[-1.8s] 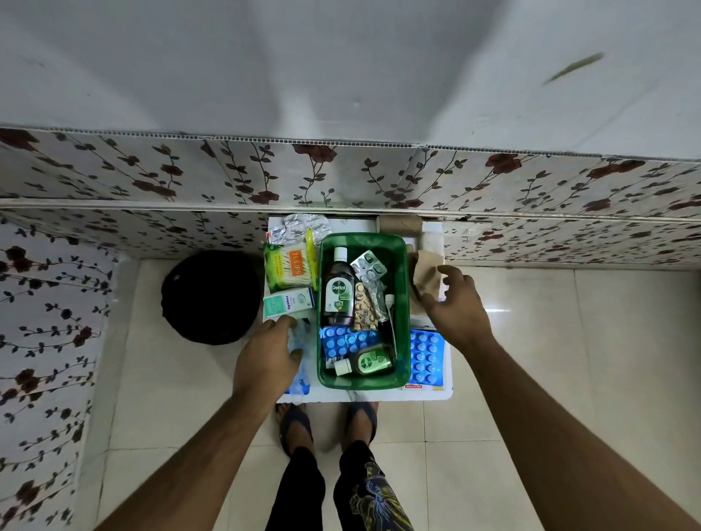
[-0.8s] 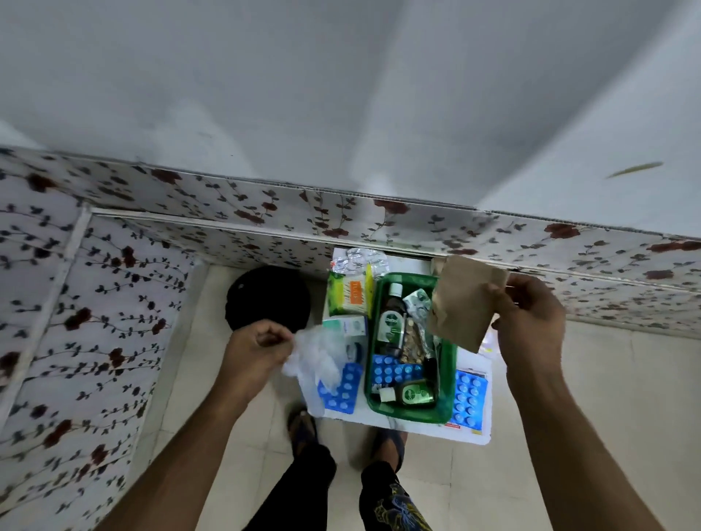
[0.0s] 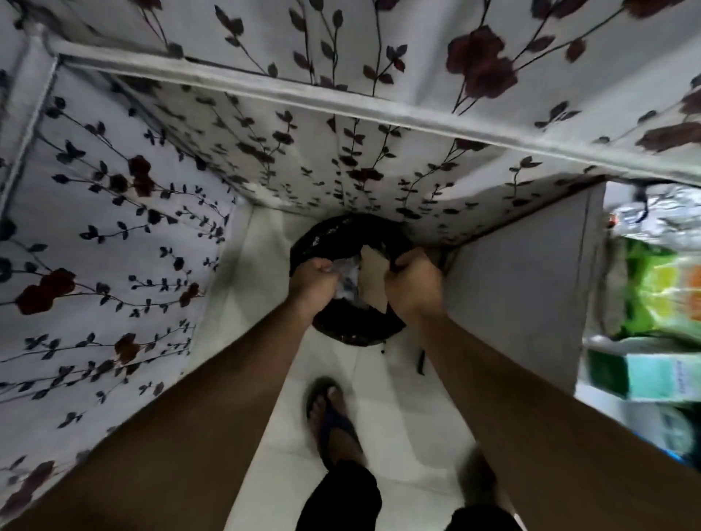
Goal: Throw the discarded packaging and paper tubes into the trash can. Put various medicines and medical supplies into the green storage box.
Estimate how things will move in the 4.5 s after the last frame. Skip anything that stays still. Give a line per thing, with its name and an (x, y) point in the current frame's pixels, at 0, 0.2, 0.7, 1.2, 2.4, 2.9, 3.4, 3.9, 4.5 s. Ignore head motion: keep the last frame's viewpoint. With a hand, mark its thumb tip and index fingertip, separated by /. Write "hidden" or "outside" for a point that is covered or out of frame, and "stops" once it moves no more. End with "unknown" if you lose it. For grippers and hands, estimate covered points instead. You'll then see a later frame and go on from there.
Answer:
crumpled clear plastic wrapper: (345, 278) (334, 282) (352, 280) (372, 278) stops
brown paper packaging: (373, 278) (363, 290) stops
small green and white medicine box: (646, 374) (646, 374) (646, 374) (646, 373) outside outside stops
left hand: (338, 278)/(338, 271) (332, 289)/(331, 287) (472, 304)/(487, 292) (660, 418)/(653, 350) outside outside outside outside (686, 464)/(675, 417)
right hand: (394, 271)/(398, 264) (398, 289)/(400, 278) outside outside outside outside outside outside outside

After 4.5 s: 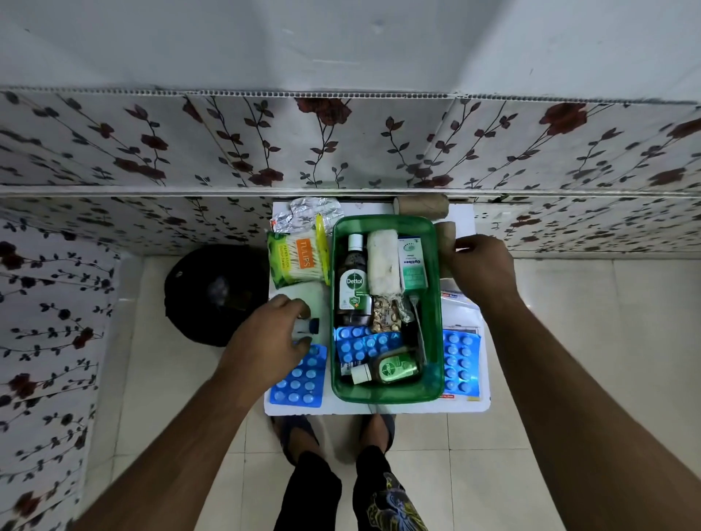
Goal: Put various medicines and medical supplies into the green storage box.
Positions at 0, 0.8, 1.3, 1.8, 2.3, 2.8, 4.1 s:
small medical tape roll: (306, 328) (415, 368) (407, 370) (400, 373) stops
brown bandage roll: (446, 247) (472, 272) (353, 344) (350, 352) stops
blue pill blister pack: (300, 379) (300, 379) (300, 379) (300, 379) (270, 357) (407, 330) (405, 328)
white ointment tube: (457, 299) (457, 299) (457, 299) (457, 299) (459, 284) (486, 280) (344, 277)
left hand: (308, 341)/(307, 318) (407, 354)/(416, 347) (272, 322)/(278, 316) (301, 360)/(275, 338) (263, 350)/(258, 338) (395, 312)/(398, 289) (300, 279)/(286, 233)
right hand: (447, 232)/(444, 251) (474, 274)/(477, 249) (354, 333)/(367, 321) (465, 293)/(462, 269) (446, 293)/(457, 281) (475, 265)/(497, 248) (462, 202)/(455, 187)

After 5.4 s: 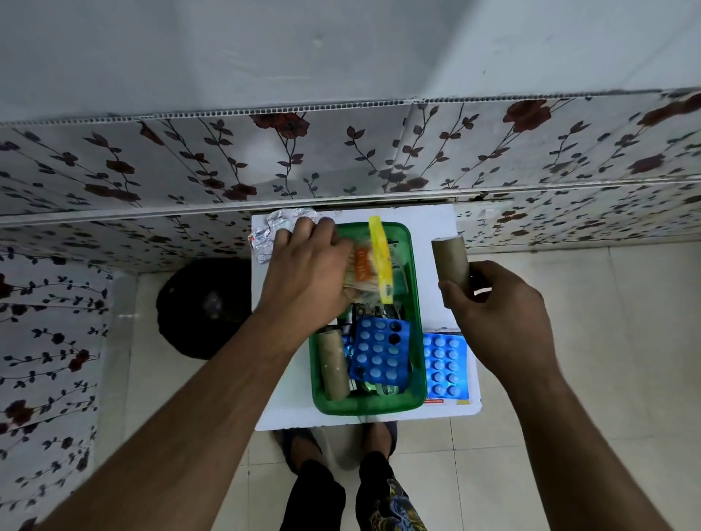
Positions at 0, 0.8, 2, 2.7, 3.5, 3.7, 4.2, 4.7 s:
brown bandage roll: (451, 265) (361, 353) (356, 341) (356, 341) (356, 341) hidden hidden hidden
silver foil pill strip: (279, 228) (279, 228) (284, 228) (373, 348) (366, 368) (362, 380) stops
blue pill blister pack: (446, 366) (446, 366) (446, 366) (480, 331) (409, 338) (368, 342) (371, 336) (390, 335)
left hand: (354, 292)/(348, 243) (284, 283)/(281, 256) (281, 241)/(255, 219) (326, 344)/(348, 325) (324, 352)/(341, 344) (282, 323)/(293, 313) (279, 316)/(290, 306) (312, 305)/(324, 295)
right hand: (448, 280)/(456, 276) (364, 338)/(380, 370) (445, 359)/(456, 332) (502, 322)/(505, 313) (436, 338)/(437, 315) (391, 336)/(391, 329) (362, 359)/(380, 328) (460, 350)/(477, 340)

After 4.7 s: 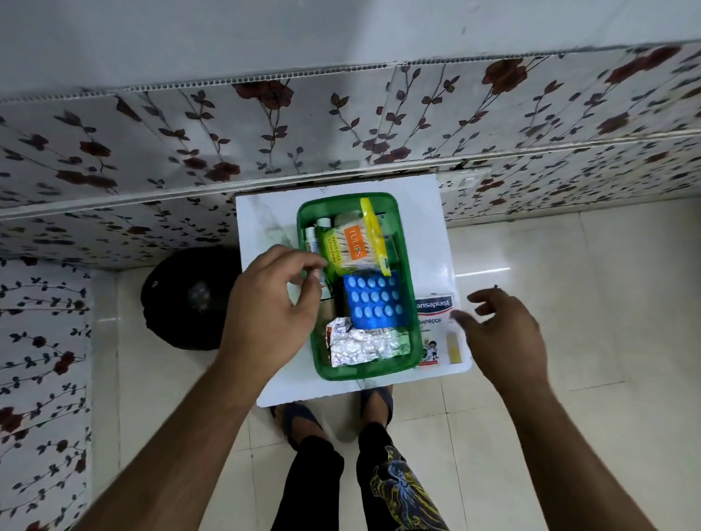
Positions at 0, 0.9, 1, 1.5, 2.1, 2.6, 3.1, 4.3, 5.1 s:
silver foil pill strip: (366, 343) (366, 343) (366, 343) (366, 343) (366, 343) (366, 343) (366, 343) (366, 343) (427, 333)
blue pill blister pack: (375, 300) (375, 300) (375, 300) (375, 300) (375, 300) (375, 300) (375, 300) (375, 300) (423, 290)
Hansaplast plaster packet: (440, 331) (515, 264) (441, 238) (352, 242) (344, 244) (340, 246) (340, 246) (340, 246) (367, 236)
Hansaplast plaster packet: hidden (470, 323) (470, 323) (470, 323) (455, 316) (364, 310) (341, 322) (354, 324) (382, 317)
green storage box: (359, 286) (359, 286) (359, 286) (359, 286) (359, 286) (359, 286) (359, 286) (364, 283) (392, 278)
left hand: (313, 272)/(323, 262) (467, 254)/(479, 207) (409, 234)/(422, 195) (337, 230)/(323, 191) (335, 243)/(327, 214) (270, 280)/(275, 258) (253, 291)/(259, 267) (307, 294)/(312, 289) (243, 276)/(228, 296)
right hand: (456, 308)/(470, 298) (504, 261)/(506, 258) (490, 250)/(489, 244) (455, 317)/(471, 301) (458, 323)/(469, 309) (381, 306)/(387, 295) (350, 350)/(340, 300) (412, 289)/(414, 289) (442, 286)/(436, 286)

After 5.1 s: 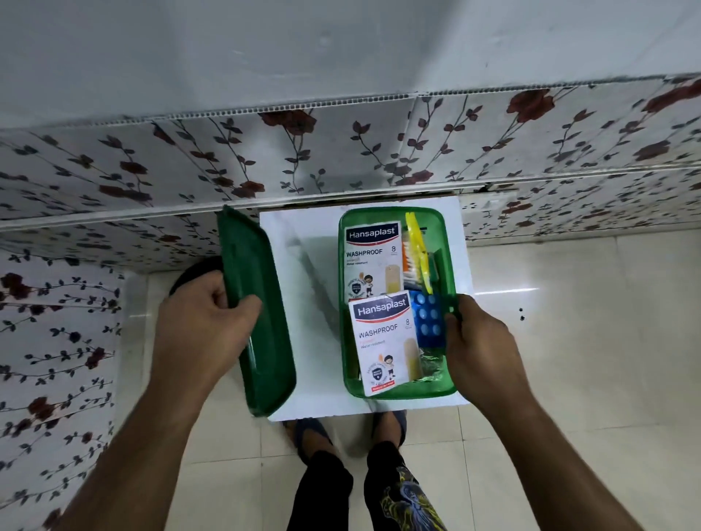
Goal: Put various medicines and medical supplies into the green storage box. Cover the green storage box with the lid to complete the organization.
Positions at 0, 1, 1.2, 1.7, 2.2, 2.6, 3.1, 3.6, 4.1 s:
green lid with yellow label: (257, 312) (340, 303) (354, 298) (357, 299) stops
green storage box: (398, 302) (358, 301) stops
left hand: (248, 296)/(233, 316) (311, 278)/(296, 258) (324, 282)/(316, 261) (317, 214)/(314, 210) (316, 207)/(321, 213) (316, 201)/(317, 218) (335, 305)/(330, 292) (337, 350)/(333, 324) (332, 381)/(327, 352)
right hand: (448, 314)/(443, 312) (382, 308)/(397, 283) (391, 303)/(407, 268) (411, 240)/(412, 223) (400, 205)/(381, 214) (400, 202)/(380, 211) (392, 292)/(391, 273) (397, 321)/(405, 294) (398, 378)/(396, 328)

